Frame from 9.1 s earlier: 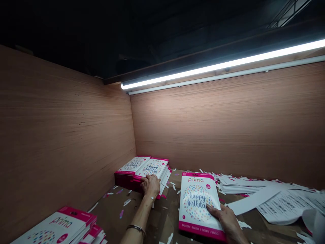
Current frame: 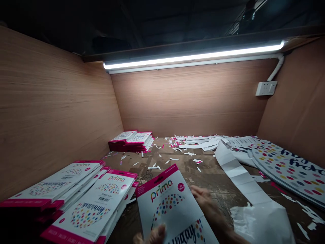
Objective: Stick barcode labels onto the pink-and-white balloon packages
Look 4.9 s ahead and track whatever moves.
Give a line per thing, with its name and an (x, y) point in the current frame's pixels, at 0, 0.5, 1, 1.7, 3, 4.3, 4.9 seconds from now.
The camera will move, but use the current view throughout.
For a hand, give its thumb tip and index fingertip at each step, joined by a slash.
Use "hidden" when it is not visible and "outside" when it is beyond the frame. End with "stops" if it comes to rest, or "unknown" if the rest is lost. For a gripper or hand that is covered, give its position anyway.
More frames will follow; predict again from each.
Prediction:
bundle of pink-and-white balloon packages: hidden (180, 216) (204, 201) (191, 219) (187, 218) (189, 220) (189, 220)
white barcode label: hidden hidden hidden hidden hidden outside (270, 240)

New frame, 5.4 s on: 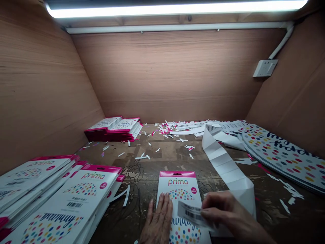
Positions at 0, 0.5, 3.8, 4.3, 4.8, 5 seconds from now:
long white label backing strip: (229, 173) (229, 173) (215, 136) (235, 110) (212, 117) (212, 117)
white barcode label: (192, 215) (182, 208) hidden hidden hidden hidden
left hand: (160, 220)/(172, 202) (170, 222)/(174, 204) unknown
right hand: (206, 214)/(211, 222) (189, 205)/(189, 210) (230, 145)/(218, 138) (260, 82)/(256, 79) (191, 127)/(189, 127) (165, 149)/(163, 151)

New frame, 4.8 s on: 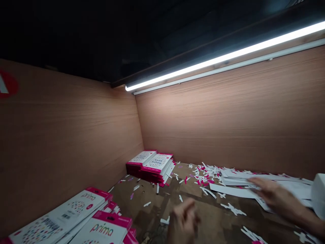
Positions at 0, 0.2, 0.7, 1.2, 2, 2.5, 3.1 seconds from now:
left hand: (183, 195)/(180, 194) (167, 172)/(163, 168) (160, 169)/(156, 165) (158, 166)/(155, 164) (157, 168)/(153, 165) (157, 168)/(153, 165) (158, 167)/(156, 160)
right hand: (253, 186)/(249, 185) (207, 216)/(203, 219) (196, 213)/(196, 218) (196, 214)/(197, 218) (198, 216)/(196, 218) (197, 213)/(196, 218) (197, 213)/(196, 218)

